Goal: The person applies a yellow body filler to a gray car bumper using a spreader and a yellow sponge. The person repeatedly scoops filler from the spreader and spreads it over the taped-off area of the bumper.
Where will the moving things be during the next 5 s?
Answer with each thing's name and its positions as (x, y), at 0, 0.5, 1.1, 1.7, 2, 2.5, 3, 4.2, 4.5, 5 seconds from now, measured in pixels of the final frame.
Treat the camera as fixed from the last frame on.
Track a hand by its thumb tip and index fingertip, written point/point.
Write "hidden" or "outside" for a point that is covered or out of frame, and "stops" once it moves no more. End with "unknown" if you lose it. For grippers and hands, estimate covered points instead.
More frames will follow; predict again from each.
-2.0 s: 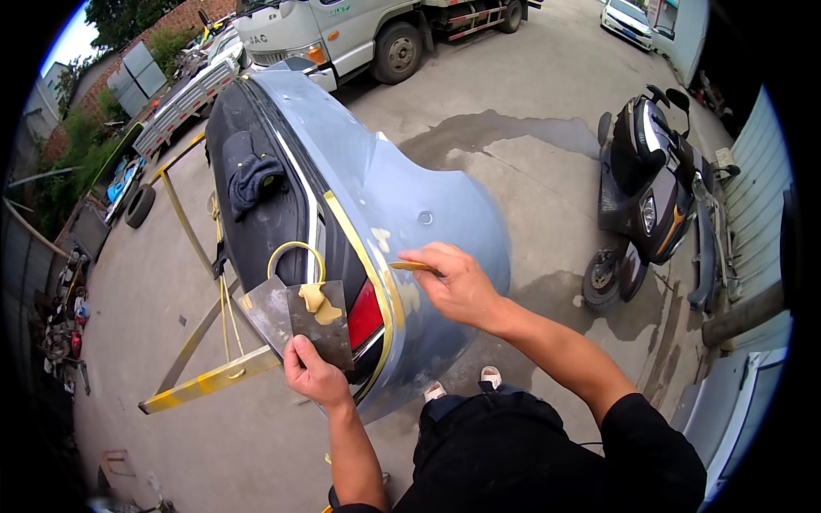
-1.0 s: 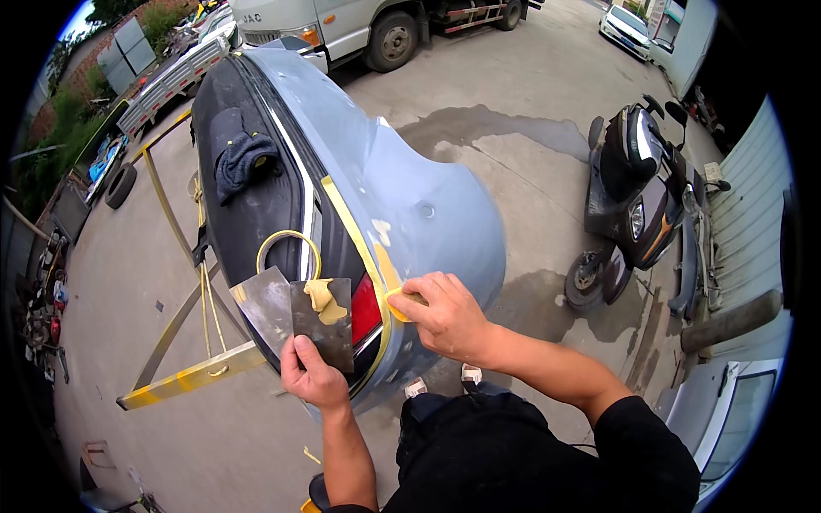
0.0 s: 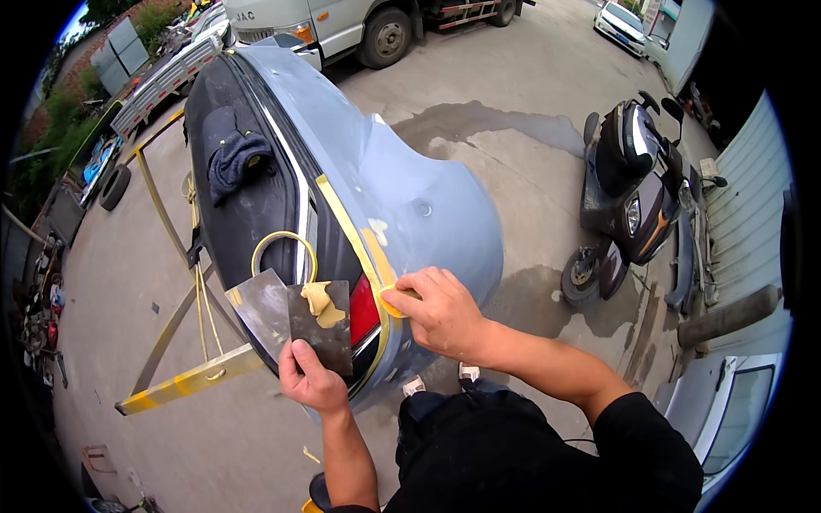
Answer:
yellow plastic spreader: (395, 300) (399, 289) (389, 274) (405, 337) (391, 226) (398, 283) (368, 218) (365, 231) (392, 273) (378, 188)
right hand: (417, 306)/(391, 295) (422, 295)/(399, 282) (415, 276)/(387, 268) (421, 342)/(405, 330) (400, 231)/(387, 220) (422, 286)/(396, 278) (388, 222)/(366, 212) (385, 236)/(362, 230) (419, 283)/(393, 274) (381, 223)/(371, 221)

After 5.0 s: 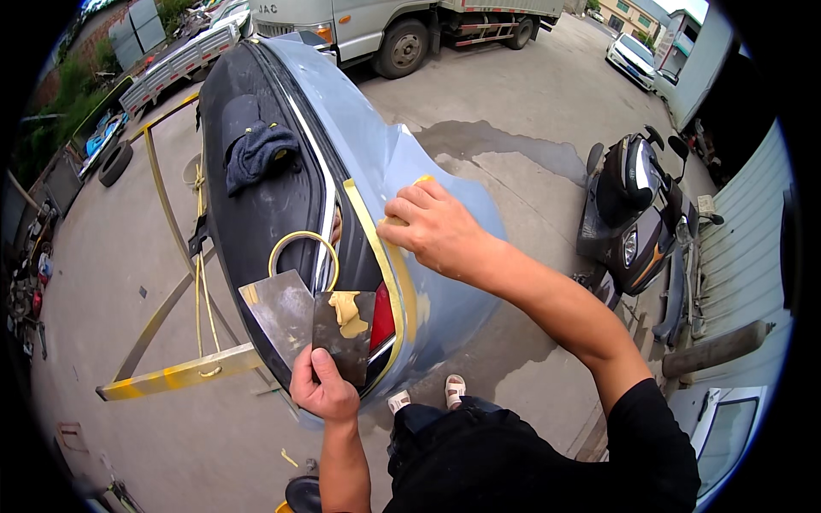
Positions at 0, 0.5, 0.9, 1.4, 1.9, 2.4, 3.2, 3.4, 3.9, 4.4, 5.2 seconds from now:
metal scraper plates with yellow filler: (312, 326) (314, 324) (311, 327) (314, 325) (313, 326) (313, 325) (310, 326) (310, 324) (308, 325) (308, 327) (367, 340)
yellow plastic spreader: (408, 199) (434, 275) (410, 202) (435, 260) (395, 226) (434, 283) (418, 309) (426, 337) (388, 211) (419, 339) (464, 345)
left hand: (316, 352)/(320, 340) (317, 348)/(322, 338) (317, 350)/(319, 339) (319, 350)/(322, 339) (316, 350)/(321, 340) (318, 349)/(322, 338) (315, 351)/(321, 340) (313, 350)/(320, 339) (311, 349)/(317, 341) (312, 352)/(317, 339) (368, 369)/(366, 362)
right hand: (407, 234)/(397, 232) (431, 318)/(423, 308) (407, 244)/(406, 241) (426, 312)/(418, 294) (419, 226)/(394, 222) (428, 326)/(411, 315) (429, 320)/(410, 309) (430, 354)/(415, 341) (408, 218)/(385, 209) (424, 348)/(412, 332) (464, 352)/(446, 331)

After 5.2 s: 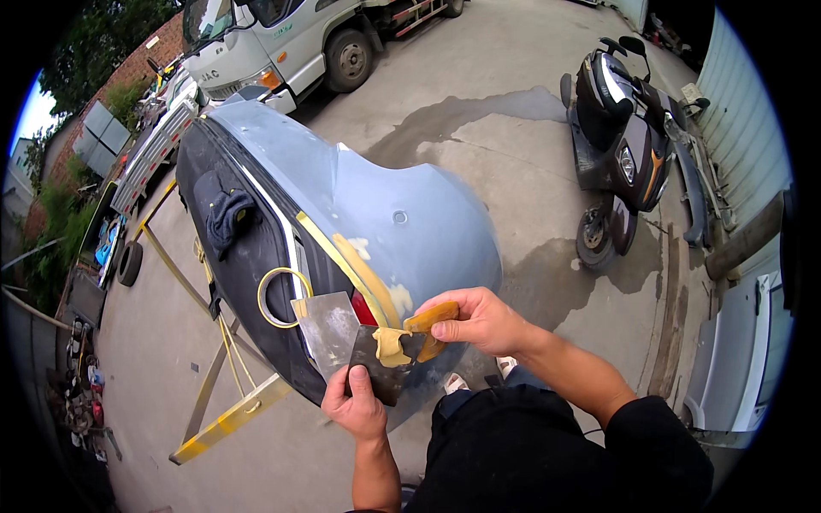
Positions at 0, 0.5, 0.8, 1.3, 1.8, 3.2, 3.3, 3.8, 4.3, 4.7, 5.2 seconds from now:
metal scraper plates with yellow filler: (351, 342) (355, 338) (366, 335) (296, 337) (298, 338) (301, 337) (302, 337) (301, 333) (353, 331) (298, 339) (295, 338)
yellow plastic spreader: (432, 323) (445, 312) (432, 317) (418, 293) (402, 332) (423, 291) (416, 290) (430, 310) (420, 317) (434, 309) (414, 316)
left hand: (358, 367)/(358, 361) (358, 355)/(360, 353) (373, 352)/(372, 351) (299, 354)/(310, 350) (299, 355)/(310, 352) (298, 356)/(309, 352) (298, 356)/(309, 351) (305, 353)/(315, 349) (357, 348)/(361, 345) (306, 355)/(313, 352) (289, 355)/(301, 351)
right hand: (433, 330)/(413, 316) (460, 323)/(439, 325) (447, 333)/(424, 330) (421, 297)/(414, 285) (409, 336)/(397, 321) (423, 300)/(417, 283) (419, 295)/(413, 279) (427, 317)/(420, 305) (436, 328)/(413, 323) (435, 323)/(425, 308) (419, 324)/(414, 306)

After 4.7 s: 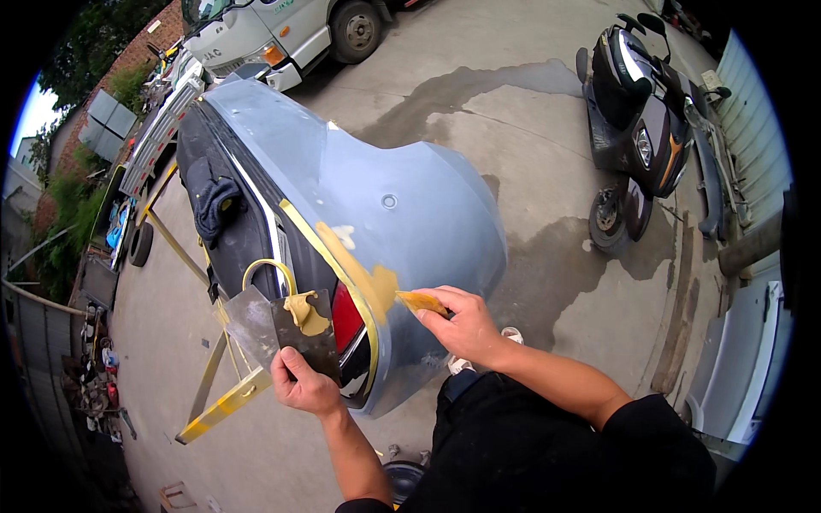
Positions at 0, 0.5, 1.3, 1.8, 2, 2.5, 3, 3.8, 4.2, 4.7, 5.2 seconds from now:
yellow plastic spreader: (422, 303) (403, 307) (400, 320) (392, 294) (392, 327) (384, 277) (381, 248) (363, 248) (367, 210) (361, 237) (343, 236)
right hand: (422, 317)/(413, 301) (408, 316)/(403, 296) (403, 323)/(394, 304) (400, 303)/(391, 283) (402, 322)/(391, 304) (388, 282)/(377, 267) (388, 255)/(379, 242) (371, 256)/(363, 244) (375, 221)/(377, 217) (369, 243)/(365, 242) (357, 244)/(343, 236)

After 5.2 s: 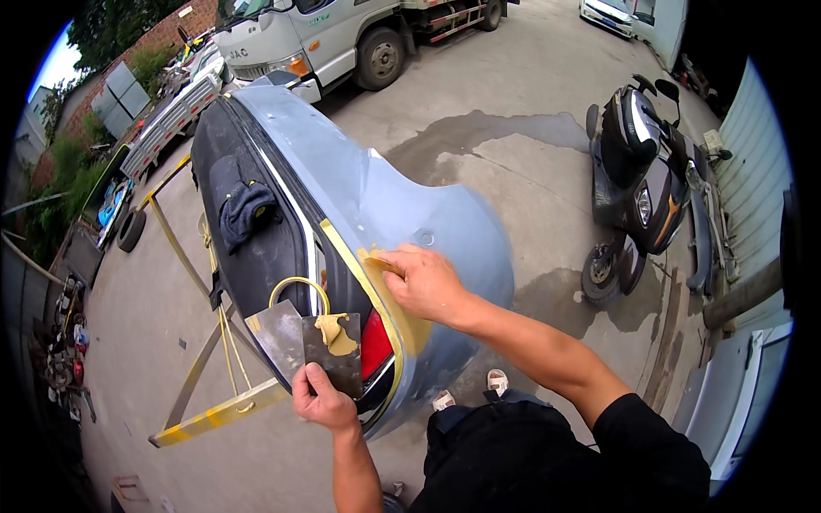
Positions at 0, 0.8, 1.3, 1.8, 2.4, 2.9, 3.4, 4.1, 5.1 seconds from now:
metal scraper plates with yellow filler: (307, 349) (306, 349) (330, 345) (354, 339) (293, 344) stops
yellow plastic spreader: (381, 264) (377, 269) (427, 327) (420, 341) (398, 243) (404, 237) (387, 246) (379, 203) (350, 204)
left hand: (309, 366)/(316, 361) (309, 363)/(319, 360) (332, 361)/(342, 359) (355, 358)/(361, 355) (294, 359)/(305, 354) (296, 359)/(306, 354) (295, 361)/(304, 356) (299, 362)/(310, 358) (301, 363)/(310, 358)
right hand: (395, 274)/(380, 264) (389, 276)/(377, 263) (450, 326)/(425, 318) (440, 354)/(415, 352) (405, 252)/(407, 252) (406, 242)/(404, 243) (393, 247)/(391, 247) (382, 206)/(384, 209) (355, 203)/(361, 202)

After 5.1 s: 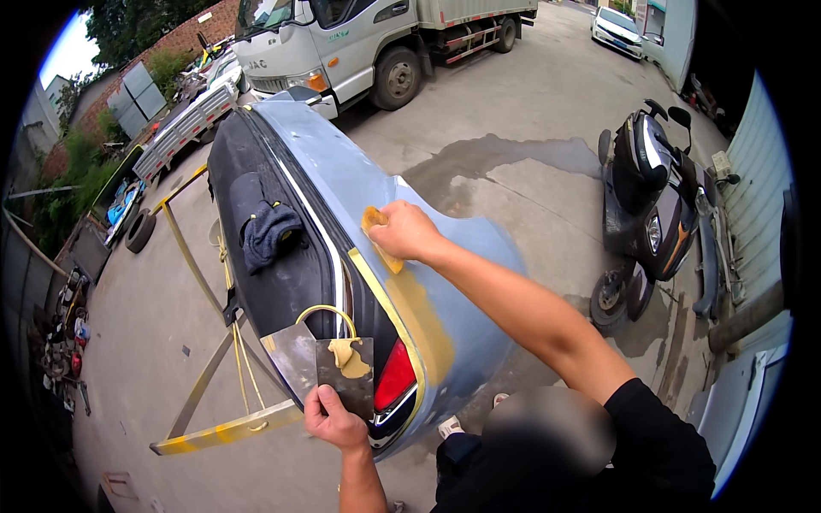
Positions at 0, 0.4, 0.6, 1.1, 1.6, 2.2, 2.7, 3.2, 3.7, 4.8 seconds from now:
yellow plastic spreader: (377, 231) (386, 220) (375, 228) (393, 229) (385, 262) (387, 242) (393, 226) (392, 251) (392, 252) (425, 259)
right hand: (383, 230)/(388, 229) (390, 224)/(394, 223) (383, 239)/(385, 237) (401, 237)/(396, 231) (400, 263)/(381, 255) (401, 251)/(384, 245) (406, 237)/(393, 225) (401, 259)/(390, 247) (403, 260)/(395, 250) (433, 265)/(435, 265)

